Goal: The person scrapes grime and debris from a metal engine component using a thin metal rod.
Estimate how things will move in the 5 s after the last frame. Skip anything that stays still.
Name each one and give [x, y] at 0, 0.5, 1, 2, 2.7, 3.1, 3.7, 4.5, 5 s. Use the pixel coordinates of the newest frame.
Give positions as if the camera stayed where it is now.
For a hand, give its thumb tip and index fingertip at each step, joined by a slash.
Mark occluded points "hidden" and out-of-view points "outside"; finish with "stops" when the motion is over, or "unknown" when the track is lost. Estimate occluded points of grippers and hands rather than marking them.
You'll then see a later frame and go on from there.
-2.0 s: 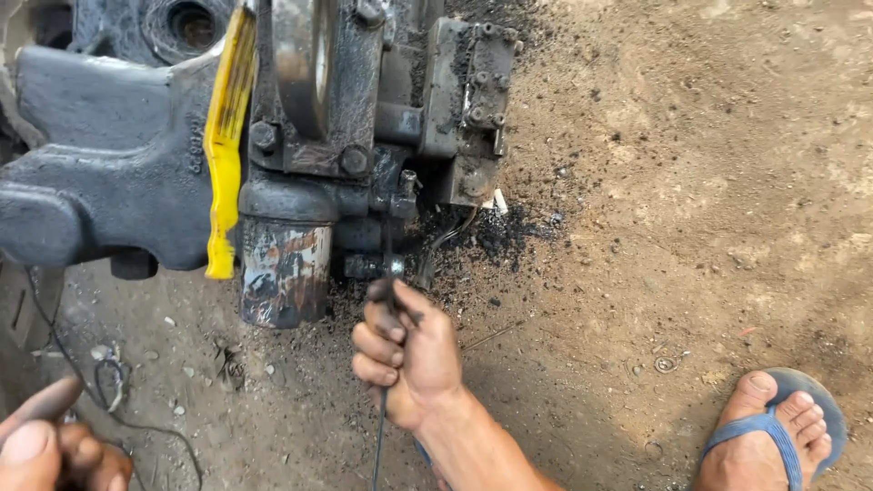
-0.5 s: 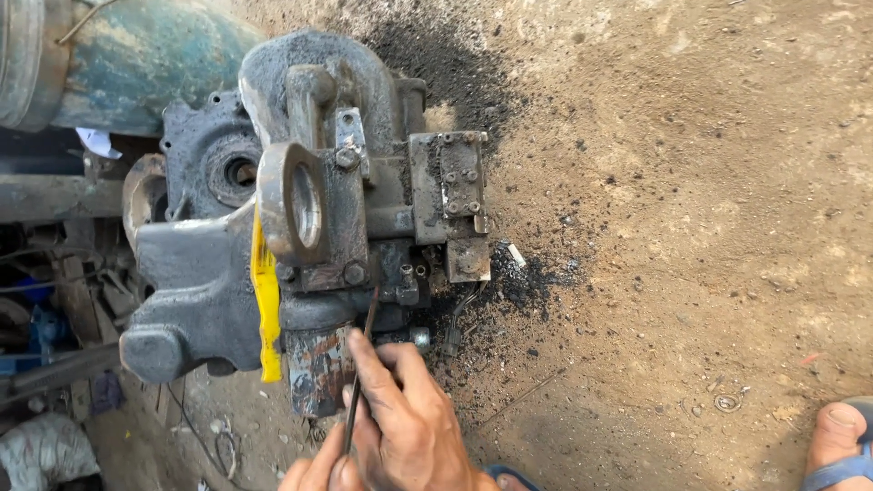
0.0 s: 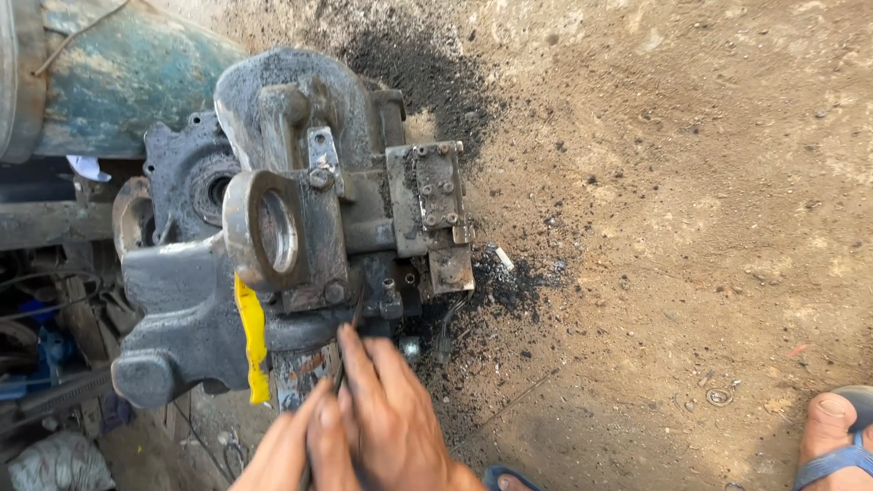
thin metal hacksaw blade: [341, 375] [298, 430] [321, 437] [310, 452] [317, 455] [309, 446] [352, 438] [539, 303] [545, 271]
left hand: [329, 402]/[336, 383] [308, 381]/[329, 368] [322, 393]/[353, 383] [312, 419]/[336, 398] [337, 416]/[335, 384] [327, 422]/[318, 391] [371, 455]/[354, 412] [363, 444]/[336, 402] [373, 452]/[351, 409]
right hand: [343, 392]/[349, 328] [379, 400]/[377, 363] [386, 393]/[381, 363] [387, 401]/[381, 369] [380, 402]/[381, 377] [381, 379]/[377, 350] [347, 378]/[359, 329] [398, 299]/[380, 282] [381, 282]/[362, 277]

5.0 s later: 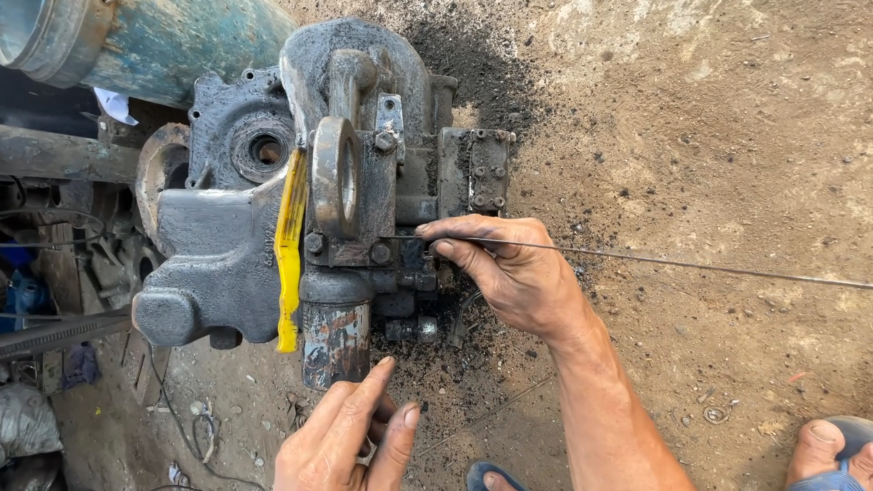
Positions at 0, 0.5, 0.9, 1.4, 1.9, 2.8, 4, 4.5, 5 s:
thin metal hacksaw blade: [600, 254] [591, 240] [583, 239] [590, 286] [591, 295] [552, 244] [547, 193] [524, 179] [580, 200]
left hand: [412, 406]/[395, 362] [417, 405]/[400, 358] [424, 408]/[408, 359] [417, 401]/[402, 356] [383, 395]/[371, 358] [373, 395]/[363, 360] [363, 407]/[356, 368] [364, 401]/[357, 367] [365, 397]/[353, 366]
right hand: [438, 247]/[422, 239] [445, 241]/[427, 235] [463, 244]/[450, 232] [475, 260]/[465, 242] [454, 261]/[438, 254] [447, 244]/[428, 256] [439, 224]/[427, 251] [433, 223]/[437, 257] [451, 236]/[437, 250]

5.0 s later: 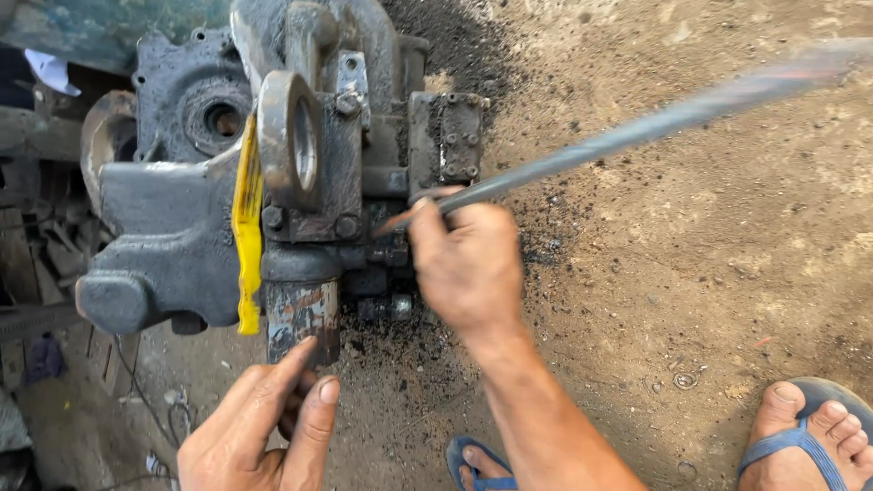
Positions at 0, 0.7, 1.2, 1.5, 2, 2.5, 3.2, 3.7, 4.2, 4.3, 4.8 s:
thin metal hacksaw blade: [559, 161] [541, 208] [529, 263] [535, 276] [497, 290] [490, 318] [465, 301] [502, 282] [476, 301] [464, 304] [419, 319]
left hand: [332, 373]/[318, 341] [323, 382]/[312, 347] [327, 382]/[311, 348] [323, 385]/[307, 351] [316, 394]/[301, 358] [284, 403]/[263, 363] [217, 413]/[203, 375] [231, 409]/[214, 371] [243, 393]/[226, 354] [242, 397]/[228, 358] [231, 413]/[213, 374]
right hand: [423, 202]/[408, 218] [422, 227]/[407, 243] [432, 249]/[418, 243] [445, 256]/[430, 246] [423, 268]/[413, 252] [399, 289]/[392, 263] [351, 282]/[326, 266] [391, 278]/[371, 260] [361, 270]/[348, 240] [343, 264]/[330, 237] [309, 255]/[295, 226]

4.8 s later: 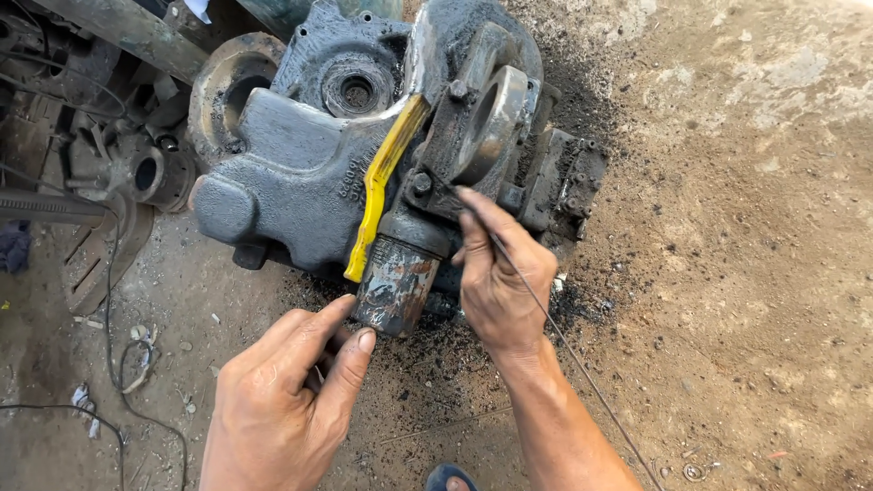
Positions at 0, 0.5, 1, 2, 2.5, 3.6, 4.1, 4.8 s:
thin metal hacksaw blade: [546, 314] [366, 328] [338, 123] [285, 77] [281, 49] [261, 33] [259, 56] outside
left hand: [366, 338]/[356, 298] [423, 306]/[369, 238] [399, 132]/[389, 173] [375, 92]/[364, 82] [347, 87]/[343, 78] [349, 45]/[346, 48] [349, 70]/[346, 70] [385, 49]/[382, 31]
right hand: [461, 226]/[464, 197] [382, 248]/[402, 181] [431, 227]/[435, 168] [587, 259]/[565, 249] [608, 261]/[590, 246] [631, 254]/[614, 241] [636, 258]/[617, 242] [634, 262]/[615, 247]

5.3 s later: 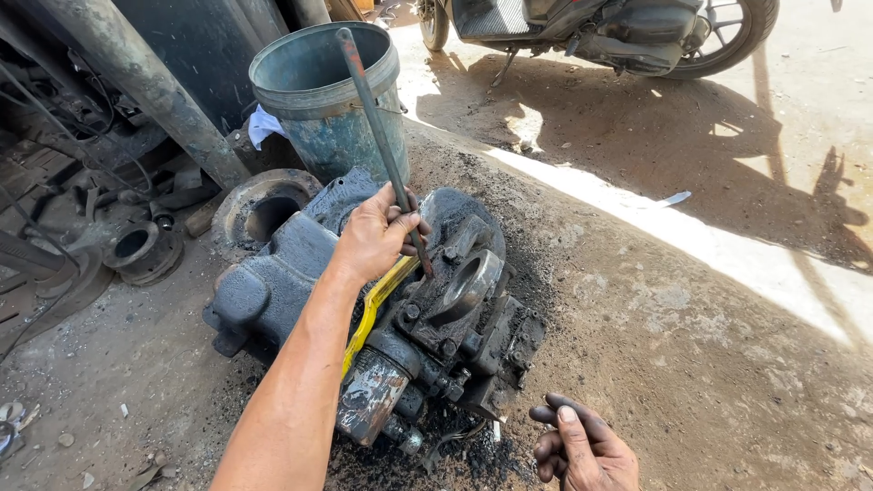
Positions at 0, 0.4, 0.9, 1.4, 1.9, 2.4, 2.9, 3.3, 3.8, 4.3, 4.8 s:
thin metal hacksaw blade: [390, 164] [367, 191] [330, 225] [343, 234] [365, 207] [418, 195] [366, 237] [265, 280] [278, 236] [270, 268] [377, 289]
left hand: [417, 219]/[418, 212] [395, 230]/[395, 222] [370, 245]/[362, 238] [380, 252]/[376, 247] [396, 242]/[396, 239] [430, 244]/[435, 239] [409, 284]/[413, 269] [352, 283]/[352, 275] [355, 280]/[352, 278] [348, 298]/[342, 295] [415, 332]/[416, 333]

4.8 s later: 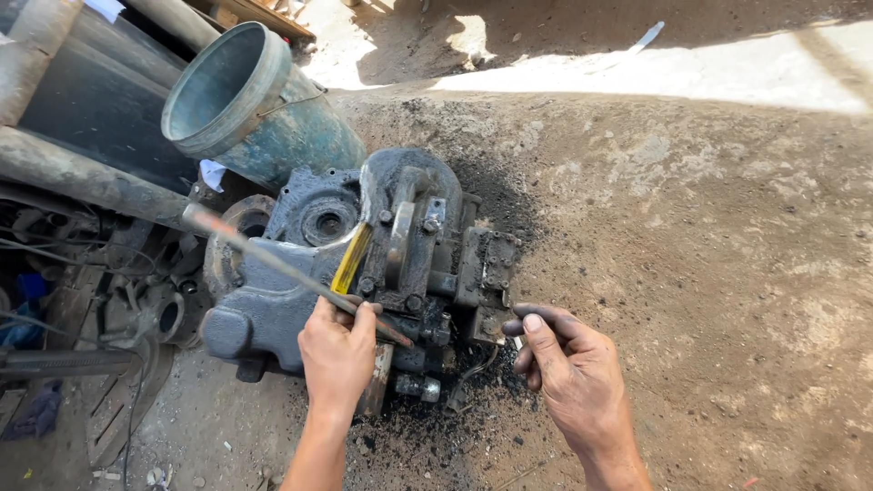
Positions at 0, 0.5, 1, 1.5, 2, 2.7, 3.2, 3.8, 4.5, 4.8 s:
thin metal hacksaw blade: [311, 284] [569, 319] [541, 296] [552, 305] [528, 301] [496, 340] [532, 345] [511, 369] [510, 302] [522, 288]
left hand: [365, 306]/[369, 305] [492, 365]/[477, 342] [306, 371]/[308, 363] [281, 373]/[285, 364] [300, 360]/[301, 358] [304, 360]/[305, 352] [289, 366]/[293, 356] [289, 368]/[291, 357] stops
right hand: [529, 320]/[510, 311] [532, 315]/[510, 338] [501, 285]/[488, 287] [505, 292]/[492, 292] [492, 289]/[479, 296] [474, 309]/[464, 302] [498, 315]/[487, 311] [481, 335]/[474, 324] [470, 276]/[461, 272] [488, 274]/[475, 278]

